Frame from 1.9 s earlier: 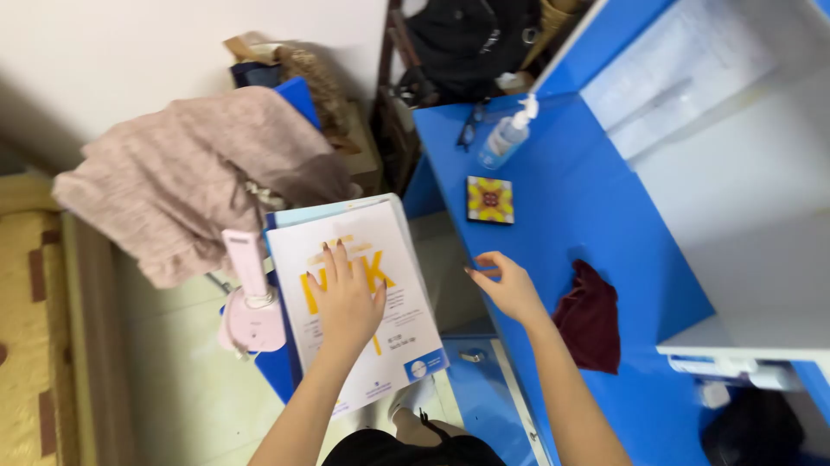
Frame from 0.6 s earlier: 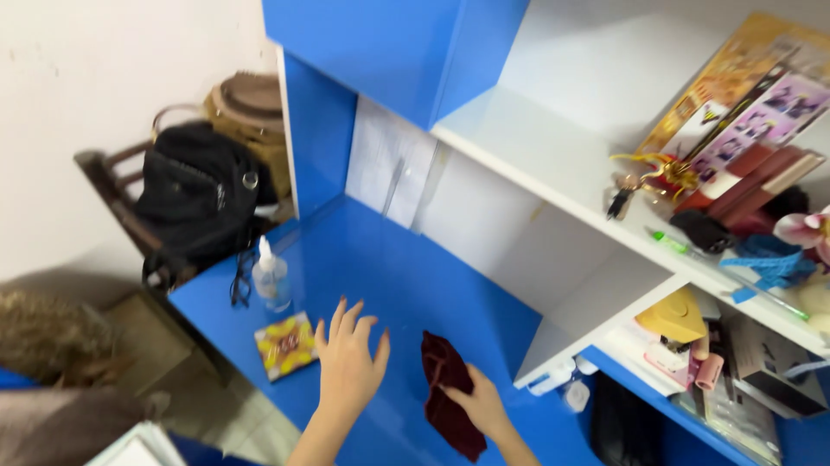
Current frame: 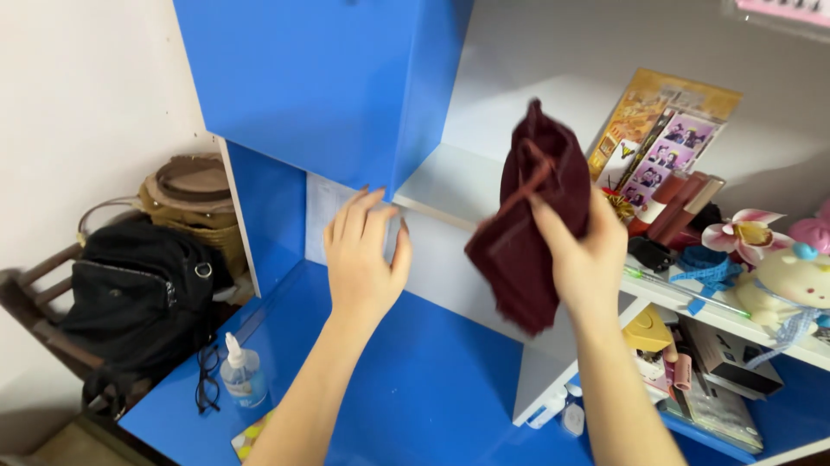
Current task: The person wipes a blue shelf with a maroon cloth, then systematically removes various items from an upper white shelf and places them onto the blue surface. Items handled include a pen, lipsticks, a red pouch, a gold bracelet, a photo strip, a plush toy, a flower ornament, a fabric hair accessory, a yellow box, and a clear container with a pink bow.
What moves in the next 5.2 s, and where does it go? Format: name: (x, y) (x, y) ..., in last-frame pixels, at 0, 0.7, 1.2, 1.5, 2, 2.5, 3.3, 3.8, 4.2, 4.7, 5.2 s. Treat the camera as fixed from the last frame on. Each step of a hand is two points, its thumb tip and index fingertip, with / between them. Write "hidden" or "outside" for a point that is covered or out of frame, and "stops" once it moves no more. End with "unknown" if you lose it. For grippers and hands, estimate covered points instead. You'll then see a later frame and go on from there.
maroon cloth: (529, 220) (460, 204) (459, 183) (471, 200) (461, 182) (475, 193) (456, 198) (482, 207) (511, 201) (492, 201) (490, 197)
left hand: (401, 226)/(398, 216) (414, 118)/(369, 64) (411, 109)/(368, 61) (412, 108)/(369, 63) (414, 111)/(368, 64) (413, 110)/(368, 63) (412, 108)/(365, 64) (453, 148)/(416, 89) (526, 179)/(492, 163) (544, 196)/(507, 173) (537, 194)/(508, 171)
right hand: (530, 203)/(551, 186) (436, 177)/(443, 143) (437, 164)/(438, 141) (443, 185)/(436, 165) (439, 156)/(436, 146) (451, 167)/(447, 150) (439, 172)/(434, 154) (459, 180)/(460, 158) (562, 190)/(577, 177) (571, 219)/(593, 220) (568, 220)/(582, 224)

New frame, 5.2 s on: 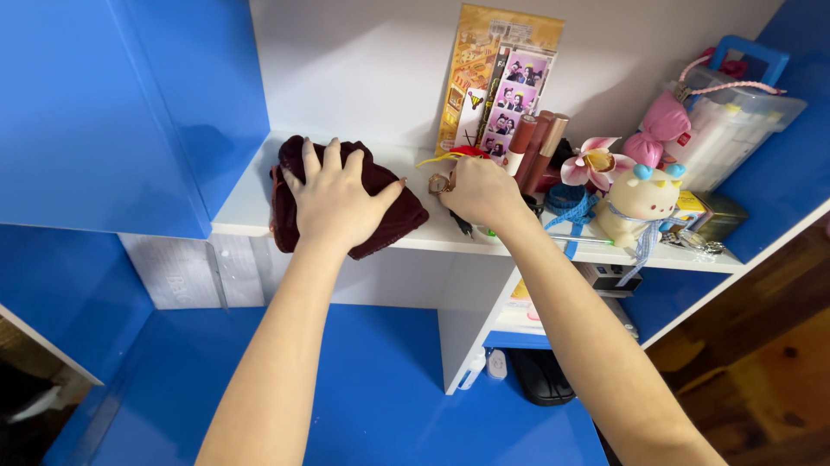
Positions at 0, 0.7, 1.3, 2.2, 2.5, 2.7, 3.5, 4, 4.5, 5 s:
wristwatch with black strap: (442, 189) (461, 176) (461, 380) (449, 424) (447, 424) (446, 424) (454, 429) stops
green-capped pen: (575, 238) (575, 238) (575, 238) (575, 238) (575, 238) (575, 238) (575, 238) (575, 238) (541, 234) (533, 228)
left hand: (399, 181)/(361, 157) (399, 179)/(359, 154) (373, 268)/(355, 236) (378, 460)/(352, 439) (379, 459)/(353, 438) (378, 459)/(354, 438) (378, 458)/(348, 432) (499, 329)/(495, 311) (499, 208)/(497, 196) (488, 208)/(487, 197)
right hand: (442, 194)/(457, 194) (471, 191)/(468, 183) (465, 391)/(458, 387) (449, 430)/(449, 423) (447, 431)/(450, 423) (447, 430)/(451, 422) (461, 411)/(471, 395) (568, 327)/(555, 314) (555, 236)/(553, 217) (550, 235)/(548, 222)

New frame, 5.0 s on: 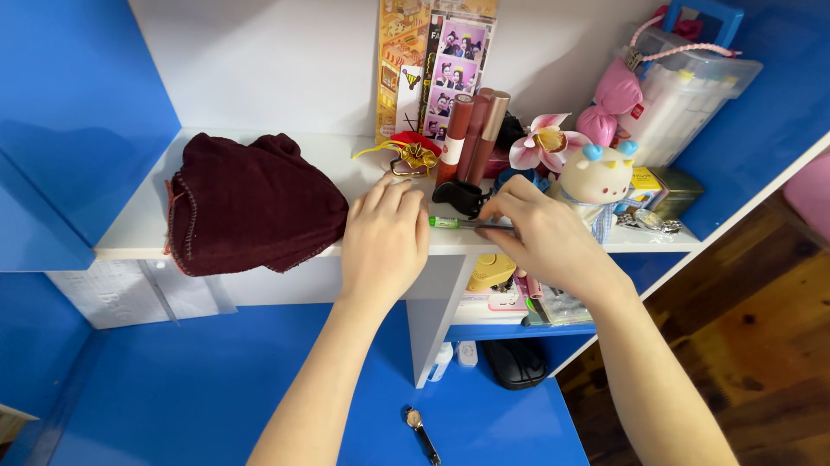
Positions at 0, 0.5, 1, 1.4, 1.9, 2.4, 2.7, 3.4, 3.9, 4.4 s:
green-capped pen: (477, 224) (478, 221) (482, 218) (528, 234) (543, 301) (496, 358) (444, 410) (442, 436) stops
black hair claw clip: (459, 197) (459, 197) (459, 197) (459, 197) (469, 203) (408, 333) (381, 431) (391, 455) stops
left hand: (421, 209)/(420, 196) (417, 208)/(418, 200) (425, 205)/(421, 195) (452, 184)/(430, 184) (450, 185)/(436, 191) (379, 334)/(373, 346) (356, 431)/(354, 455) (376, 452)/outside (380, 453)/outside (378, 444)/(368, 448)
right hand: (491, 234)/(487, 220) (488, 233)/(485, 219) (489, 223)/(481, 210) (519, 236)/(519, 223) (539, 303)/(538, 295) (497, 364)/(496, 357) (446, 418)/(442, 411) (440, 436)/(441, 429) stops

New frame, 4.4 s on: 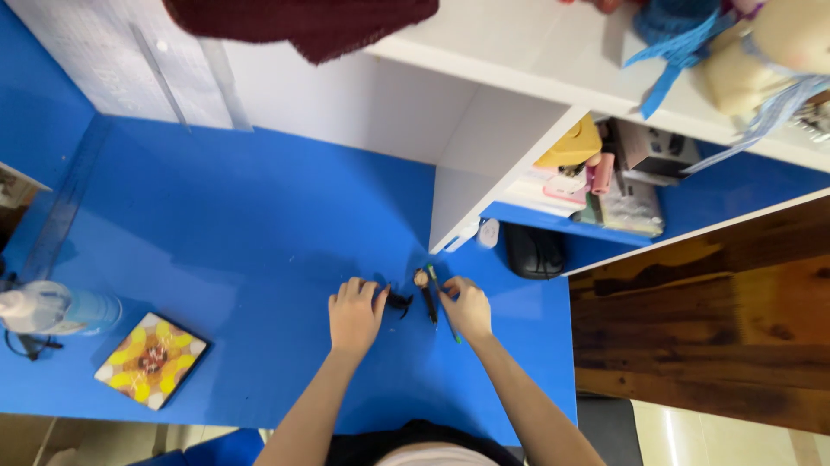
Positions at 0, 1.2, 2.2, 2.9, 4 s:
red lipstick with white label: hidden outside outside outside (368, 272)
lipstick with rose-gold cap: outside outside outside outside (432, 263)
left hand: (385, 291)/(374, 293) outside outside outside (375, 281)/(368, 281)
right hand: (441, 293)/(445, 288) outside outside outside (437, 261)/(435, 247)

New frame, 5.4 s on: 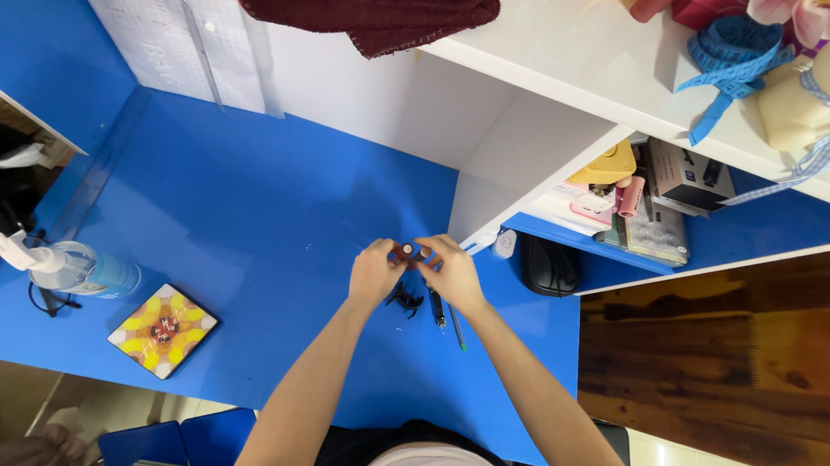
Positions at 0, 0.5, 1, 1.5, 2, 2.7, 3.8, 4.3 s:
red lipstick with white label: (403, 252) (394, 248) (366, 246) (377, 245) (395, 251) (392, 256) (396, 263) (396, 263)
left hand: (405, 263)/(398, 259) (401, 258)/(394, 257) (363, 234)/(367, 244) (385, 239)/(373, 240) (397, 262)/(391, 258) (393, 263)/(388, 262) (624, 87)/(614, 74) outside
right hand: (421, 264)/(415, 242) (425, 272)/(422, 237) (431, 268)/(434, 228) (430, 272)/(431, 238) (432, 268)/(431, 238) (432, 268)/(430, 240) (674, 175)/(681, 138) outside

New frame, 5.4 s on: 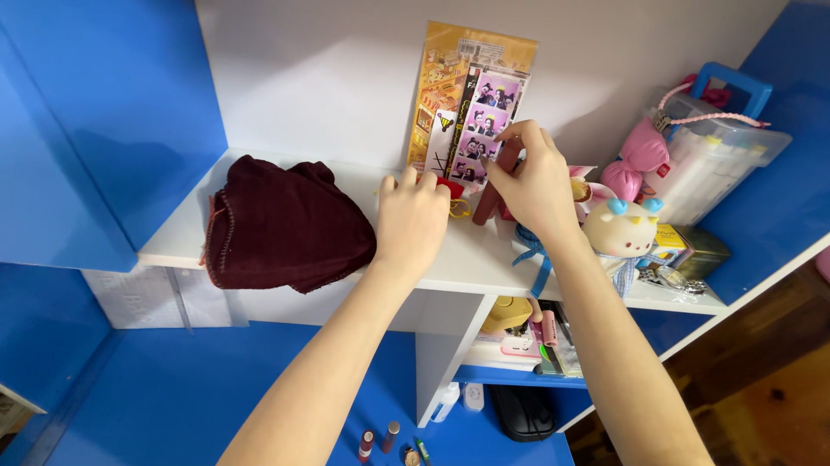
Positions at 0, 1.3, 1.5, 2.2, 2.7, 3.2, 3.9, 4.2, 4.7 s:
pair of maroon lipstick tubes: (497, 181) (503, 174) (499, 192) (525, 399) outside outside stops
red pouch with yellow drawstring: (449, 192) (431, 178) (423, 222) (355, 403) outside (307, 459) stops
left hand: (434, 191)/(436, 203) (421, 199)/(416, 193) (411, 247)/(407, 235) (334, 435)/(340, 422) outside outside outside stops
right hand: (493, 167)/(504, 140) (479, 178)/(489, 180) (475, 189)/(475, 188) (471, 417)/(461, 405) outside outside stops

